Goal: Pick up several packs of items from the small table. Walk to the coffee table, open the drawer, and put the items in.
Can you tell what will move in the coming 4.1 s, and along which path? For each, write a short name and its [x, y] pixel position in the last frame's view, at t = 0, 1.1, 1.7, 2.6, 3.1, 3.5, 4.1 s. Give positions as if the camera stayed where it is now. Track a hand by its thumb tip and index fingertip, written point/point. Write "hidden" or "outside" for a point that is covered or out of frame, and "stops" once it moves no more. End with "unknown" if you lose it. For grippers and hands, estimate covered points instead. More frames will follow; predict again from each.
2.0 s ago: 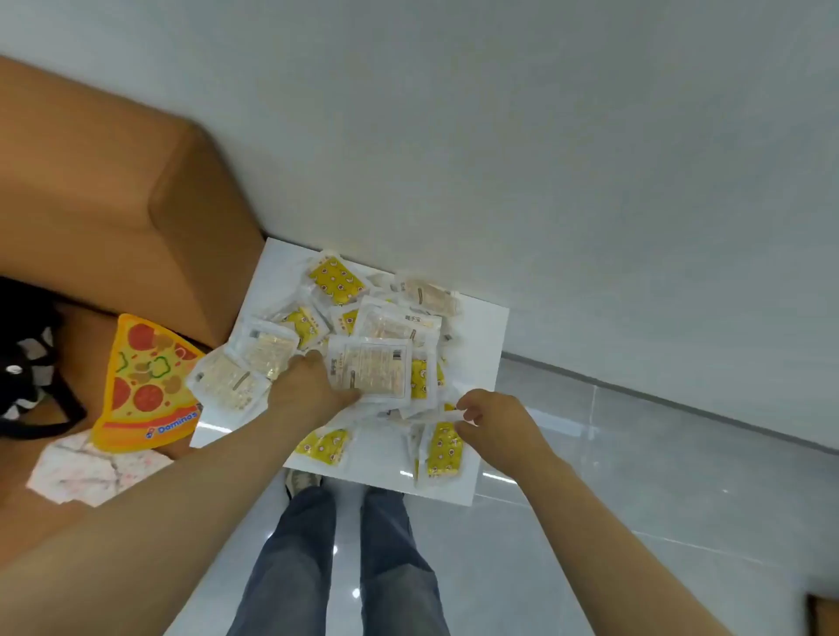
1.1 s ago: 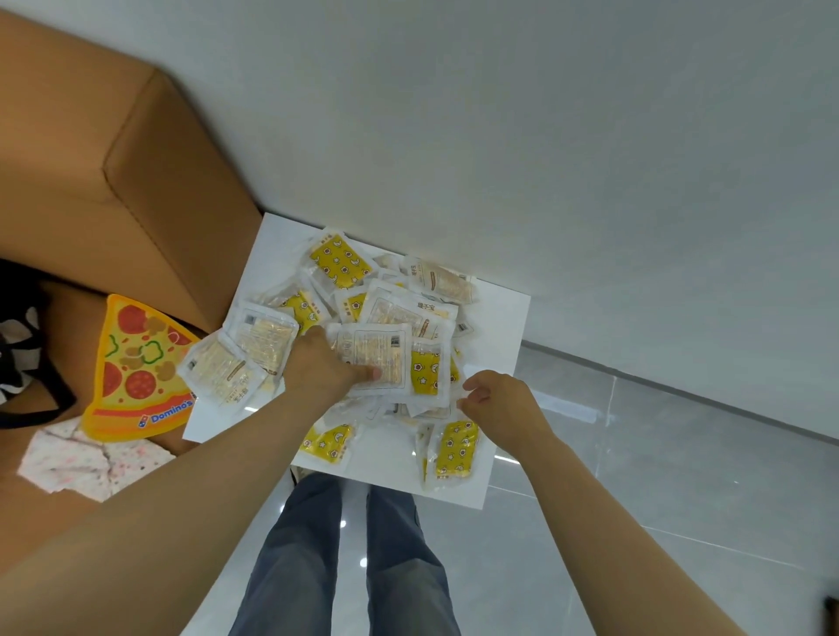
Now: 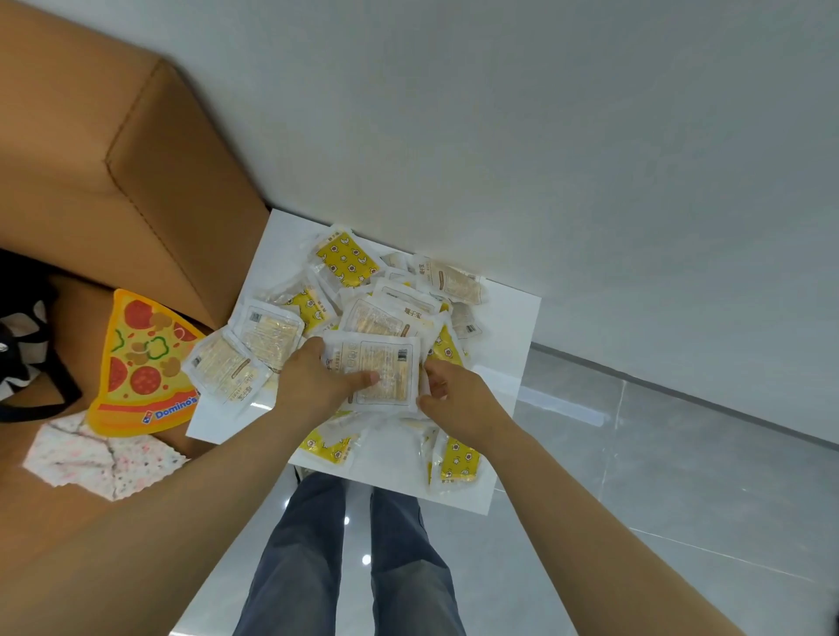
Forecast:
stack of white and yellow snack packs: [372, 371] [316, 380] [298, 373] [248, 393] [308, 541] hidden hidden
small bunch of white and yellow snack packs: [433, 334] [411, 349] [413, 344] [439, 385] hidden hidden hidden
left hand: [379, 371]/[338, 354] [319, 377]/[312, 354] [296, 363]/[287, 333] [243, 386]/[234, 344] [300, 525]/[290, 326] unknown
right hand: [421, 394]/[420, 383] [406, 347]/[441, 353] [418, 338]/[436, 352] [459, 388]/[465, 375] outside unknown

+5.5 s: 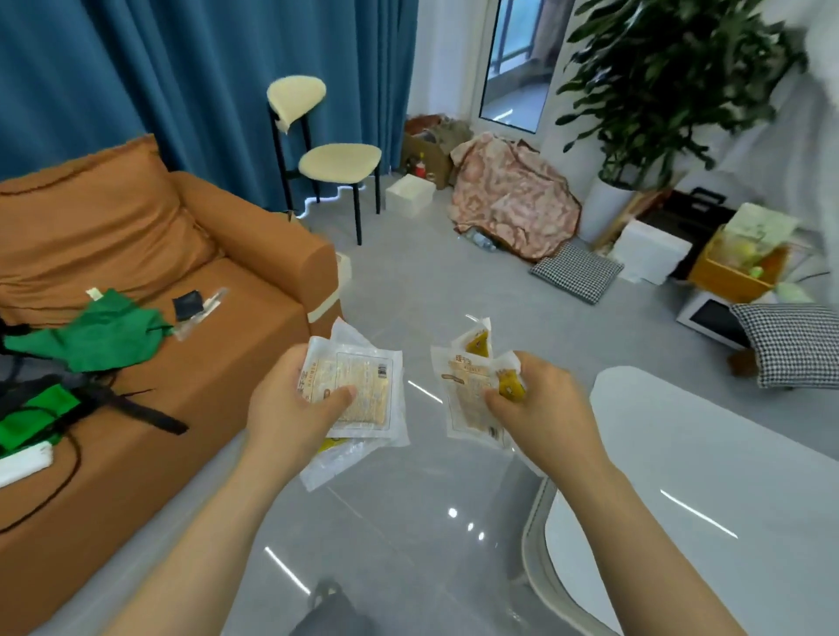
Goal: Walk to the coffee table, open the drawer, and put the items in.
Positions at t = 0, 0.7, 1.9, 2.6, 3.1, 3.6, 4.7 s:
stack of white and yellow snack packs: [354, 395] [435, 259] [622, 168] [761, 187] outside outside outside
small bunch of white and yellow snack packs: [477, 389] [502, 303] [642, 213] [764, 234] [835, 248] outside outside
left hand: [352, 385]/[338, 359] [435, 260]/[438, 245] [621, 173]/[630, 168] [760, 192]/[777, 189] outside outside outside
right hand: [495, 390]/[493, 383] [511, 305]/[514, 303] [651, 216]/[651, 216] [774, 234]/[774, 239] outside outside outside

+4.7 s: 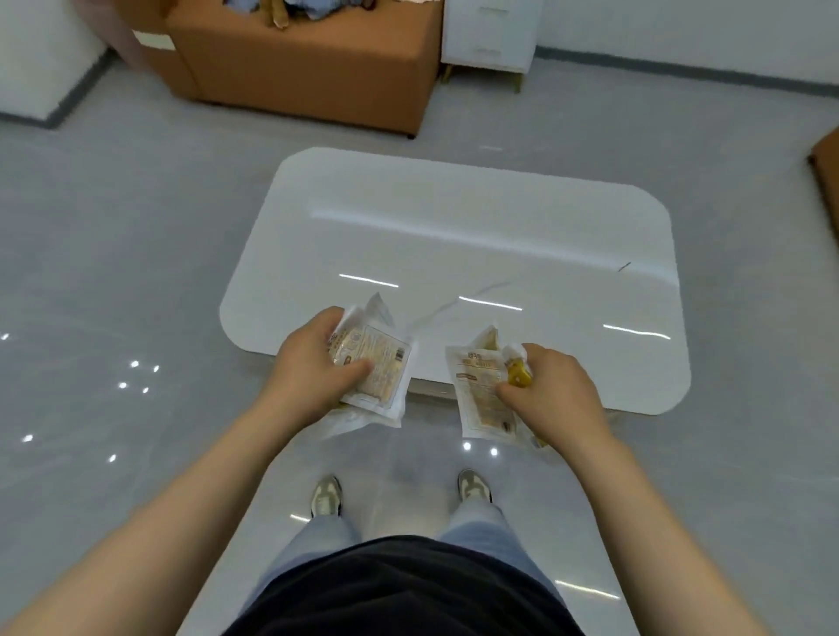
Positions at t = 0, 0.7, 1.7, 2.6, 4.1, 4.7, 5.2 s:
stack of white and yellow snack packs: [370, 366] [357, 384] [399, 362] [404, 345] stops
small bunch of white and yellow snack packs: [488, 388] [422, 408] [415, 449] [433, 463] [445, 476] [416, 455] [419, 454]
white drawer with metal handle: [433, 391] [433, 391] [433, 391] [433, 391] [424, 432] [424, 430] [418, 449]
left hand: [367, 360]/[356, 338] [353, 378]/[349, 362] [394, 361]/[390, 348] [410, 397]/[411, 379] [425, 450]/[427, 439] [413, 433]/[406, 422] [409, 458]/[400, 452]
right hand: [506, 385]/[511, 379] [451, 410]/[459, 407] [449, 419]/[451, 417] [462, 435]/[465, 429] [471, 441]/[475, 435] [442, 420]/[444, 413] [440, 429]/[442, 423]

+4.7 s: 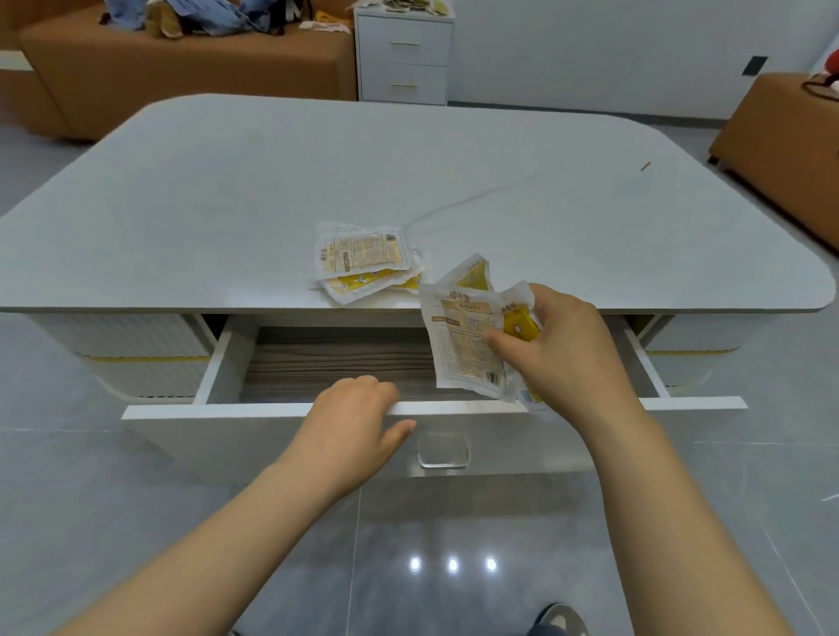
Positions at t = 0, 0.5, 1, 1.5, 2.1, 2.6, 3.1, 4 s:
stack of white and yellow snack packs: [366, 260] [366, 260] [366, 260] [366, 260] [375, 262] [371, 267] [389, 324] [400, 418]
small bunch of white and yellow snack packs: [477, 334] [484, 399] [488, 426] [479, 417] stops
white drawer with metal handle: [435, 420] [431, 466] stops
left hand: [418, 410]/[395, 398] [422, 470]/[396, 464] [420, 476]/[396, 470] [387, 382]/[375, 375] [367, 298]/[356, 242] [360, 289]/[360, 246] [371, 346]/[373, 314] [377, 448]/[370, 407]
right hand: [490, 329]/[489, 315] [476, 391]/[477, 378] [493, 412]/[490, 383] [478, 390]/[469, 360] [406, 297]/[408, 227] [386, 283]/[386, 243] [409, 342]/[406, 308] [434, 432]/[432, 398]

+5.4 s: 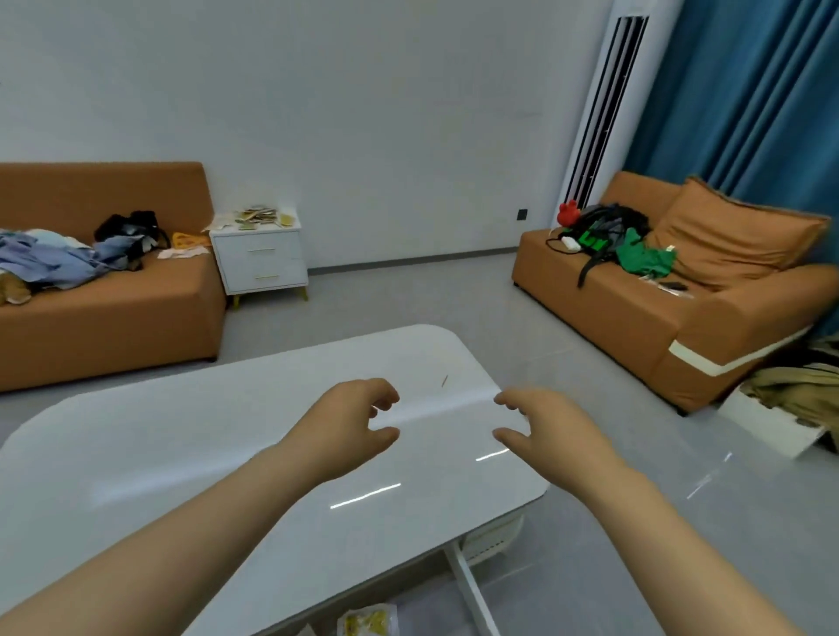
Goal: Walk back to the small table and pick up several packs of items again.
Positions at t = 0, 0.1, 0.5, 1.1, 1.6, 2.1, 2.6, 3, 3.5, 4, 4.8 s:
left hand: [398, 424]/[401, 393] [445, 362]/[450, 330] outside outside outside [804, 26]/[797, 10] [618, 44]/[611, 32] [523, 59]/[516, 48] [427, 58]/[419, 51] [338, 69]/[329, 62] [254, 96]/[245, 93]
right hand: [494, 423]/[494, 391] [559, 370]/[555, 336] outside outside outside outside [657, 40]/[650, 29] [552, 52]/[545, 43] [447, 56]/[440, 49] [362, 69]/[355, 65] [281, 99]/[277, 97]

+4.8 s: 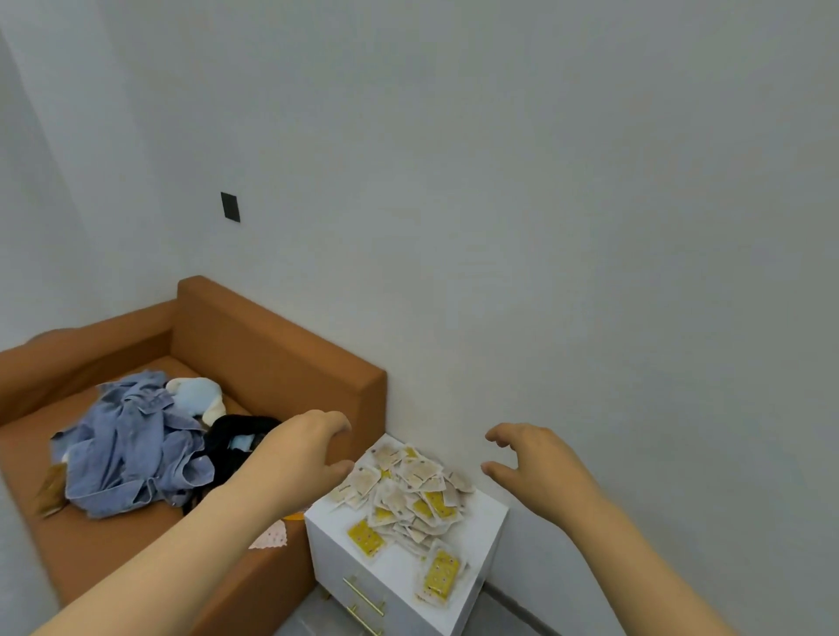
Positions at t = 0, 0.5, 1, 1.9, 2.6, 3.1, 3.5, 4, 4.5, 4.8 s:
handful of white snack packs: [355, 486] [355, 486] [355, 486] [355, 481] [358, 489] [364, 486] [357, 480] [364, 429] [393, 340] [425, 301]
handful of clear and yellow snack packs: [419, 472] [419, 472] [419, 472] [417, 466] [413, 470] [414, 467] [415, 460] [418, 419] [429, 323] [453, 277]
left hand: [360, 454]/[356, 419] [334, 407]/[336, 396] [347, 417]/[348, 410] [345, 479]/[335, 464] [354, 494]/[343, 473] [368, 484]/[354, 470] [361, 473]/[348, 464] [367, 422]/[357, 411] [389, 334]/[387, 320] [417, 296]/[417, 278]
right hand: [482, 459]/[484, 428] [418, 431]/[429, 420] [421, 431]/[436, 428] [409, 466]/[441, 458] [402, 479]/[436, 462] [409, 470]/[431, 462] [413, 459]/[431, 458] [423, 424]/[426, 418] [435, 337]/[438, 334] [461, 294]/[462, 287]

